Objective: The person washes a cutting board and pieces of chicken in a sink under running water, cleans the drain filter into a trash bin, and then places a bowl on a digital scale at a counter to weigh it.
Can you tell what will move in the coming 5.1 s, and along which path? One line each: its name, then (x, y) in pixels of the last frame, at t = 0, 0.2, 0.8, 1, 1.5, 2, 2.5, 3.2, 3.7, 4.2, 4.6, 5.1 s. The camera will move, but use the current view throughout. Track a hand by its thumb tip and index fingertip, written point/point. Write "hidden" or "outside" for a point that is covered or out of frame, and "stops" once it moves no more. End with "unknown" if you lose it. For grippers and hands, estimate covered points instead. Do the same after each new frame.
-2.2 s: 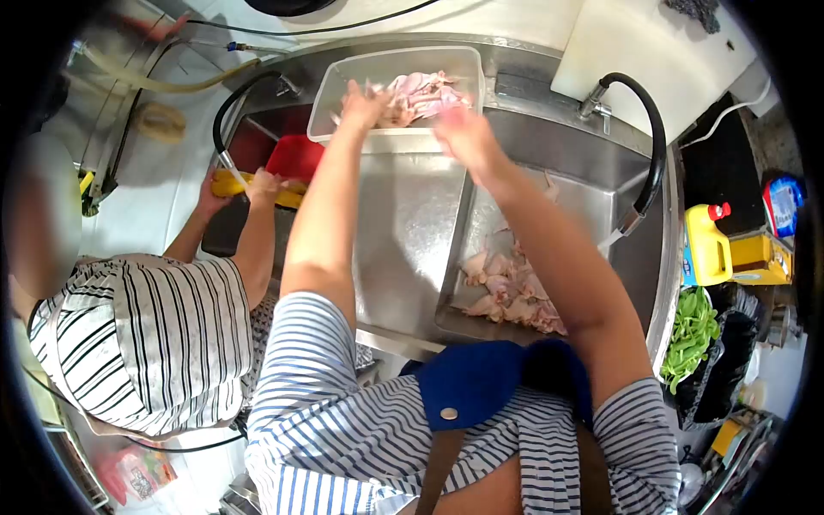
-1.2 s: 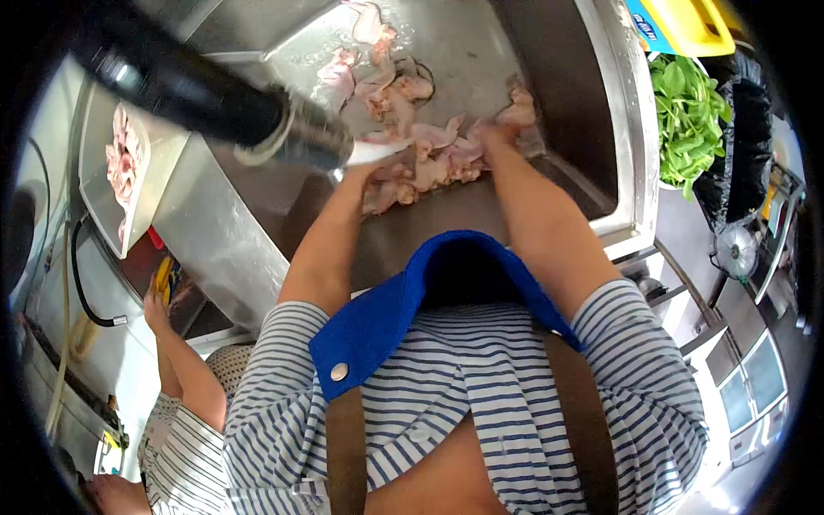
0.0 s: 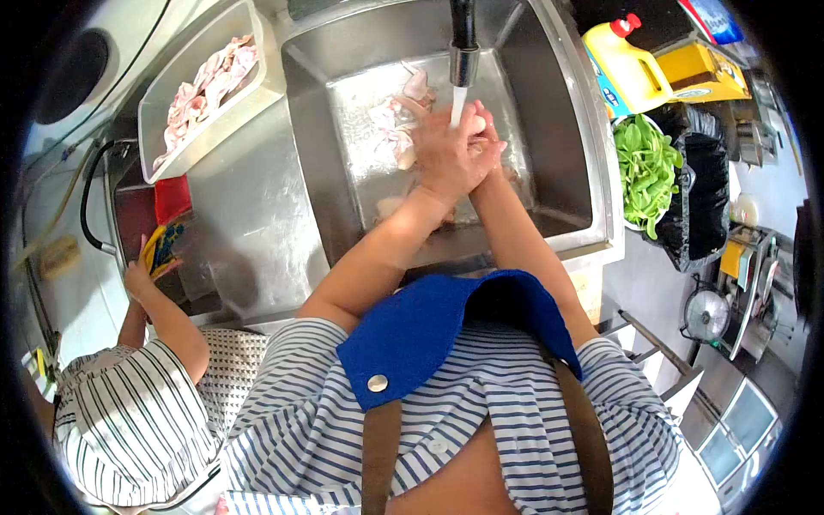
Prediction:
bunch of raw chicken wings: (474, 129) (464, 137) (420, 153) (377, 168) (346, 135) (388, 139) (385, 157) hidden hidden hidden hidden hidden
handful of raw chicken wings: hidden hidden hidden hidden hidden hidden hidden hidden hidden (464, 150) (443, 144) (441, 156)
metal faucet handle: outside outside outside outside outside outside outside outside (396, 12) hidden hidden hidden
left hand: (497, 144)/(478, 111) (477, 148)/(461, 126) (428, 149)/(413, 139) (365, 153)/(363, 147) (324, 134)/(306, 108) (398, 155)/(369, 138) (366, 162)/(342, 159) (402, 103)/(403, 102) (422, 9)/(431, 20) outside (432, 159)/(434, 137) (413, 170)/(410, 162)
right hand: (479, 107)/(447, 106) (472, 122)/(446, 119) (436, 124)/(408, 130) (376, 128)/(374, 132) (420, 121)/(380, 128) (396, 122)/(374, 120) (382, 145)/(370, 142) (455, 127)/(447, 135) (458, 132)/(460, 145) (507, 140)/(507, 142) (454, 161)/(462, 150) (464, 170)/(463, 167)

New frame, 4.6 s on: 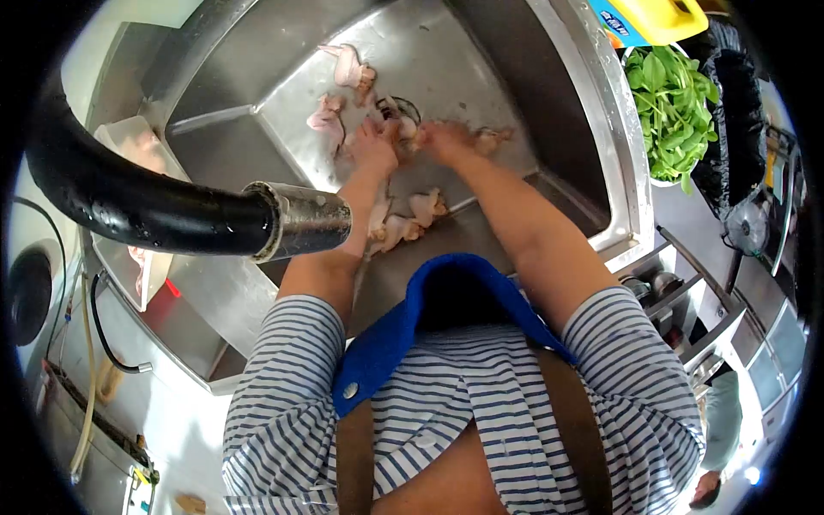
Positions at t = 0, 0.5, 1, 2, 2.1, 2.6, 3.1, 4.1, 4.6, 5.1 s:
handful of raw chicken wings: (406, 133) (407, 151) (416, 153) (474, 122) (464, 121) (385, 152) (388, 195) (361, 244) (365, 250) (274, 291)
left hand: (400, 152)/(393, 123) (379, 181)/(374, 171) (399, 163)/(397, 148) (430, 182)/(427, 184) (418, 166)/(420, 165) (371, 144)/(380, 127) (366, 193)/(373, 163) (375, 235)/(381, 195) (365, 211)/(354, 199) (257, 251)/(257, 250)
right hand: (426, 147)/(433, 128) (442, 153)/(441, 147) (442, 147)/(436, 131) (456, 110)/(464, 107) (447, 121)/(455, 111) (379, 170)/(386, 127) (393, 193)/(385, 156) (404, 248)/(385, 231) (398, 257)/(378, 224) (346, 282)/(308, 260)

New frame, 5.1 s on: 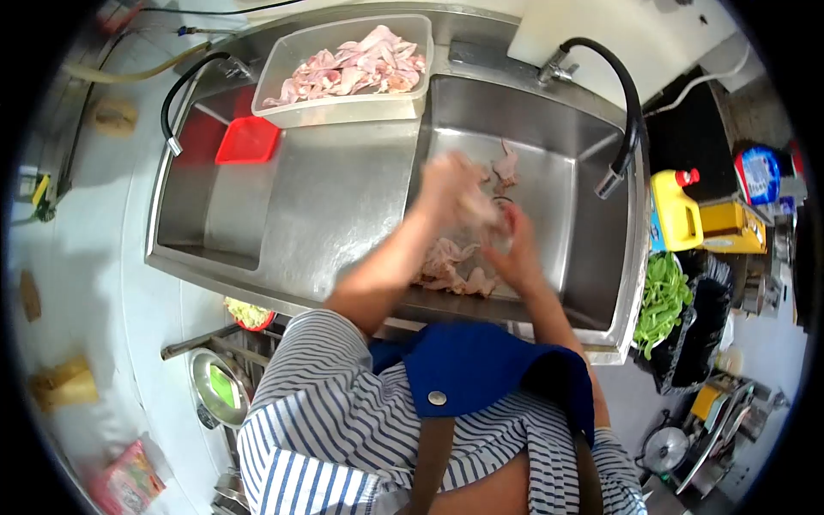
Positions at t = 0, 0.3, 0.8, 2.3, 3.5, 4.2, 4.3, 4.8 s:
handful of raw chicken wings: (476, 202) (320, 33) hidden hidden hidden hidden hidden hidden
handful of raw chicken wings: (474, 282) (474, 282) (494, 276) (539, 221) (541, 232) (548, 245) (544, 245) (519, 249)
left hand: (471, 180)/(470, 180) (341, 38)/(327, 25) (482, 276)/(483, 270) (523, 225)/(526, 223) (517, 236)/(519, 225) (537, 252)/(549, 227) (537, 260)/(548, 237) (527, 245)/(521, 238)
right hand: (494, 243)/(509, 209) (532, 262)/(538, 241) (563, 281)/(563, 271) (522, 218)/(514, 225) (531, 227)/(514, 229) (519, 265)/(517, 256) (515, 267)/(514, 260) (507, 278)/(504, 271)

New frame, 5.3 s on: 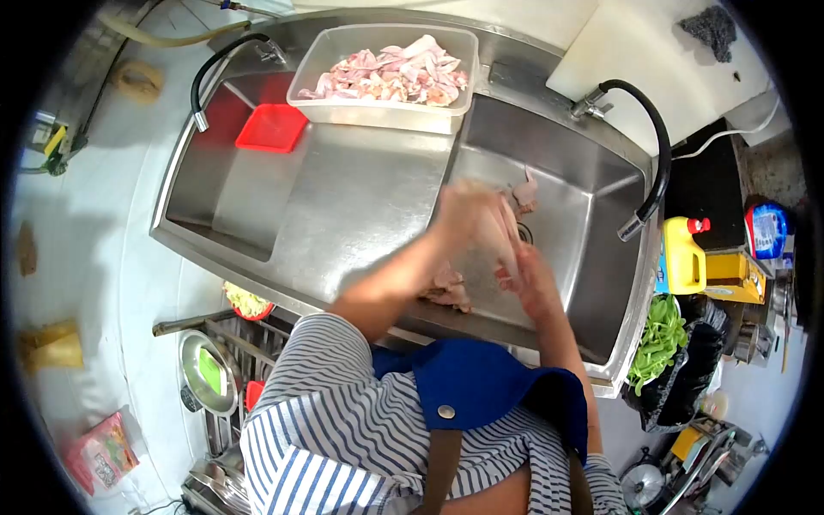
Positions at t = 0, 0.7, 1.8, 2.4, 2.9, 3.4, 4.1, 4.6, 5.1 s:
handful of raw chicken wings: (445, 288) (457, 283) (538, 250) (538, 269) (578, 282) (549, 280) (578, 270) (518, 242) (503, 249)
left hand: (488, 203)/(485, 196) (489, 262)/(486, 245) (518, 297)/(523, 292) (544, 273)/(545, 266) (515, 233)/(514, 229) (546, 266)/(551, 260) (547, 246)/(548, 240) (526, 219)/(535, 229) (527, 240)/(529, 226)
right hand: (515, 261)/(508, 257) (553, 299)/(549, 296) (565, 286)/(564, 286) (544, 263)/(533, 266) (579, 271)/(578, 272) (553, 271)/(549, 266) (569, 269)/(574, 272) (518, 267)/(530, 253) (508, 272)/(523, 262)

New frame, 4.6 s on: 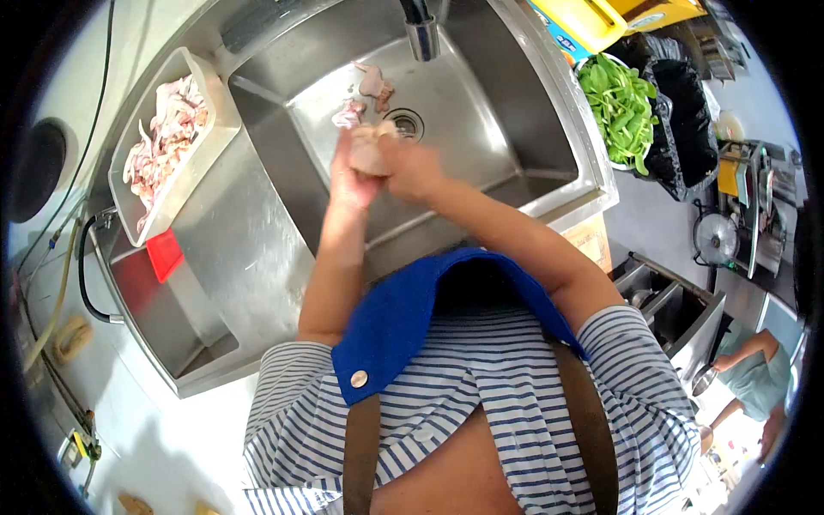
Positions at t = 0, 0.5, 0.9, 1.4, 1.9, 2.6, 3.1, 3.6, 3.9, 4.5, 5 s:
handful of raw chicken wings: (371, 149) (354, 176) (374, 185) (357, 174) (160, 135) hidden hidden hidden hidden hidden hidden
raw chicken wing: (349, 115) (349, 115) (349, 115) (349, 115) (349, 115) (370, 113) (451, 116) (427, 116) (441, 146) (446, 155) (424, 180)
raw chicken wing: (373, 85) (373, 85) (373, 85) (373, 85) (373, 85) (373, 85) (368, 78) (426, 155) (428, 130) (440, 133) (415, 165)
left hand: (346, 131)/(373, 124) (357, 153)/(350, 136) (372, 162)/(369, 151) (329, 157)/(326, 148) (171, 135)/(161, 128) (365, 116)/(358, 125) (381, 86)/(375, 85) (437, 145)/(433, 135) (418, 134)/(418, 113) (441, 141)/(452, 117) (412, 148)/(407, 148)
right hand: (390, 171)/(391, 147) (375, 192)/(380, 170) (397, 204)/(395, 182) (368, 193)/(363, 163) (406, 198)/(396, 187) (446, 140)/(448, 140) (434, 117)/(439, 121) (436, 130)/(435, 118) (422, 151)/(425, 151) (426, 157)/(422, 172) (417, 208)/(417, 204)

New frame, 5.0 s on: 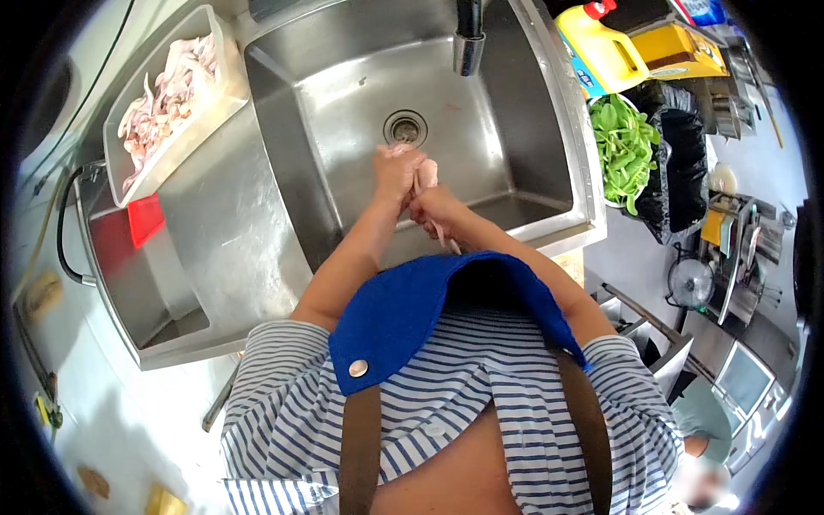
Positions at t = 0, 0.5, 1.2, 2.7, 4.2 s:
raw chicken wing: (424, 187) (198, 111) hidden hidden hidden
raw chicken wing: (416, 170) (186, 110) hidden hidden hidden
round metal drain strainer: (406, 129) (406, 129) (406, 129) (406, 129) (466, 162)
left hand: (417, 153)/(412, 152) (176, 95)/(178, 106) (365, 98)/(361, 83) (447, 142)/(451, 120) (446, 181)/(458, 175)
right hand: (413, 213)/(413, 210) (455, 162)/(451, 159) (564, 205)/(562, 193) (560, 211)/(561, 197) (539, 216)/(539, 198)

